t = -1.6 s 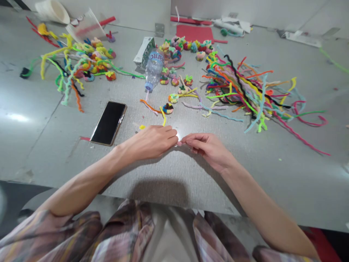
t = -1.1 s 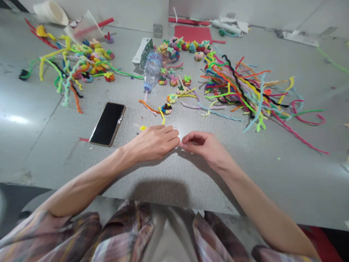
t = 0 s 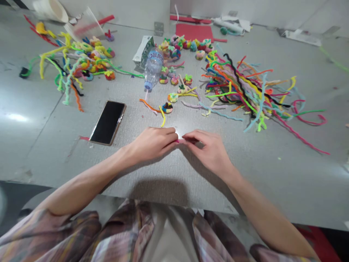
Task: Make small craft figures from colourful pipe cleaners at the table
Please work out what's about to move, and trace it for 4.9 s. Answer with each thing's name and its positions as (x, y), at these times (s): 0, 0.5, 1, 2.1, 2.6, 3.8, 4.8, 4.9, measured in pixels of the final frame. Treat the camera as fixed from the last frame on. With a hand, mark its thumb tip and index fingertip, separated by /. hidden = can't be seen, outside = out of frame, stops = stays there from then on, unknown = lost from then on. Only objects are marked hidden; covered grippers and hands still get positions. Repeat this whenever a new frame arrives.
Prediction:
thin rod wrapped with pink and lilac pipe cleaners: (174, 140) (177, 138) (177, 140) (175, 142) (175, 142) (178, 132) (188, 117) (188, 117)
yellow pipe cleaner coil: hidden hidden hidden hidden (143, 135) hidden (169, 116) (169, 116)
left hand: (179, 143)/(171, 144) (177, 138)/(172, 139) (174, 140)/(170, 142) (179, 144)/(171, 146) (179, 144)/(172, 147) (176, 137)/(168, 135) (162, 119)/(167, 117) (163, 119)/(167, 118)
right hand: (182, 141)/(181, 142) (182, 138)/(186, 144) (181, 140)/(186, 146) (182, 143)/(190, 150) (182, 144)/(188, 149) (188, 134)/(191, 138) (209, 117)/(210, 124) (209, 117)/(210, 124)

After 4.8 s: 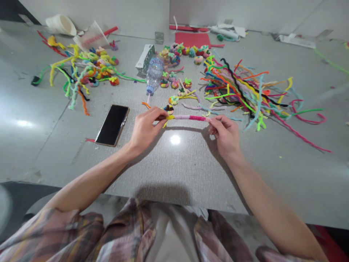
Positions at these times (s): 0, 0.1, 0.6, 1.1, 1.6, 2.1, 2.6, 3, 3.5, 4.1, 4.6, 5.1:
thin rod wrapped with pink and lilac pipe cleaners: (189, 118) (189, 118) (188, 120) (188, 122) (188, 124) (188, 124) (188, 125) (189, 122) (189, 119) (189, 120) (184, 125) (179, 134)
yellow pipe cleaner coil: (171, 117) (171, 117) (172, 120) (171, 123) (170, 124) (171, 126) (171, 124) (170, 122) (171, 119) (171, 121) (166, 127) (155, 130)
left hand: (164, 120)/(169, 118) (165, 120)/(169, 119) (169, 122)/(171, 122) (172, 125)/(174, 122) (172, 125)/(173, 125) (172, 125)/(173, 126) (173, 126)/(174, 129) (173, 124)/(173, 122) (171, 122)/(171, 119) (170, 121)/(169, 124) (171, 130)/(174, 124) (177, 136)/(171, 136)
right hand: (209, 118)/(210, 124) (209, 118)/(210, 124) (209, 119)/(208, 125) (210, 120)/(208, 126) (210, 121)/(207, 127) (209, 121)/(209, 128) (209, 121)/(209, 129) (210, 119)/(209, 127) (210, 118)/(208, 125) (208, 118)/(209, 122) (203, 123)/(203, 128) (190, 133)/(198, 143)

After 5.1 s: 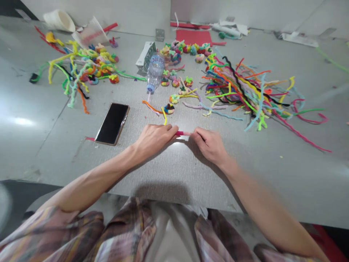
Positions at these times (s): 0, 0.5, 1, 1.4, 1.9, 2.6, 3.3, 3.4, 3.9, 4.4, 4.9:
thin rod wrapped with pink and lilac pipe cleaners: (179, 133) (175, 138) (172, 139) (173, 139) (172, 139) (178, 140) (178, 140) (178, 140) (180, 138) stops
yellow pipe cleaner coil: (156, 129) (143, 132) (142, 134) (143, 136) (143, 136) (145, 133) (144, 133) (145, 133) (145, 131) stops
left hand: (178, 135)/(171, 135) (183, 139)/(172, 139) (184, 145)/(174, 143) (184, 144)/(174, 143) (183, 145)/(176, 144) (179, 143)/(174, 144) (178, 143)/(175, 144) (178, 142)/(176, 143) stops
right hand: (191, 132)/(199, 142) (189, 138)/(193, 145) (184, 142)/(189, 149) (185, 141)/(190, 148) (184, 143)/(188, 149) (185, 143)/(187, 148) (186, 142)/(189, 147) (186, 142)/(189, 147) (187, 141)/(191, 145) stops

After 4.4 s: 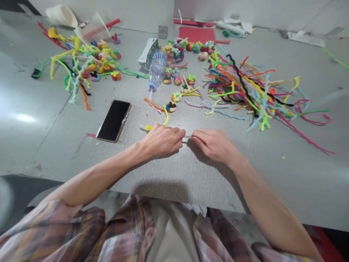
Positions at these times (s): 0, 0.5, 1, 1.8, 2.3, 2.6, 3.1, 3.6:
thin rod wrapped with pink and lilac pipe cleaners: (183, 136) (183, 136) (183, 135) (185, 129) (186, 131) (187, 130) (194, 122) (196, 122)
yellow pipe cleaner coil: (148, 128) (148, 128) (149, 128) hidden hidden hidden (174, 121) (176, 121)
left hand: (180, 138)/(177, 139) (179, 138)/(177, 139) (180, 138)/(177, 139) (182, 133)/(174, 132) (182, 135)/(176, 135) (181, 133)/(175, 134) (176, 124)/(176, 118) (178, 123)/(177, 121)
right hand: (191, 138)/(194, 144) (191, 138)/(194, 144) (192, 138)/(195, 144) (204, 123)/(210, 134) (203, 123)/(211, 137) (205, 121)/(216, 135) (217, 114)/(227, 128) (218, 114)/(226, 129)

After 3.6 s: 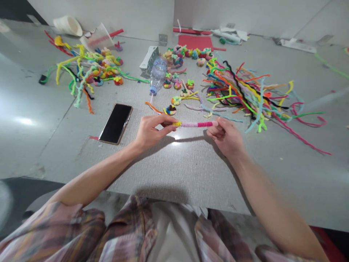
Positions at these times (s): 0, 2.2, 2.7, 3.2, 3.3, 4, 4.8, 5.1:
thin rod wrapped with pink and lilac pipe cleaners: (195, 124) (195, 119) (195, 120) (196, 114) (193, 114) (181, 125) (181, 132) (179, 129)
yellow pipe cleaner coil: (177, 124) (178, 117) (177, 117) (179, 110) (177, 105) (193, 126) (196, 134) (200, 131)
right hand: (216, 117)/(224, 131) (218, 117)/(223, 130) (217, 117)/(223, 129) (218, 116)/(219, 129) (214, 118)/(211, 130) (197, 131)/(201, 118) (193, 135)/(192, 135) (196, 132)/(195, 133)

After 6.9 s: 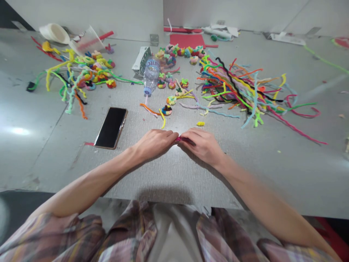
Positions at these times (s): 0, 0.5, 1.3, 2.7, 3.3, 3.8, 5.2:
right hand: (179, 143)/(179, 141) (179, 142)/(179, 142) (181, 141)/(181, 142) (187, 148)/(187, 146) (189, 147)/(189, 145) (186, 144)/(182, 145) (187, 142)/(187, 145)

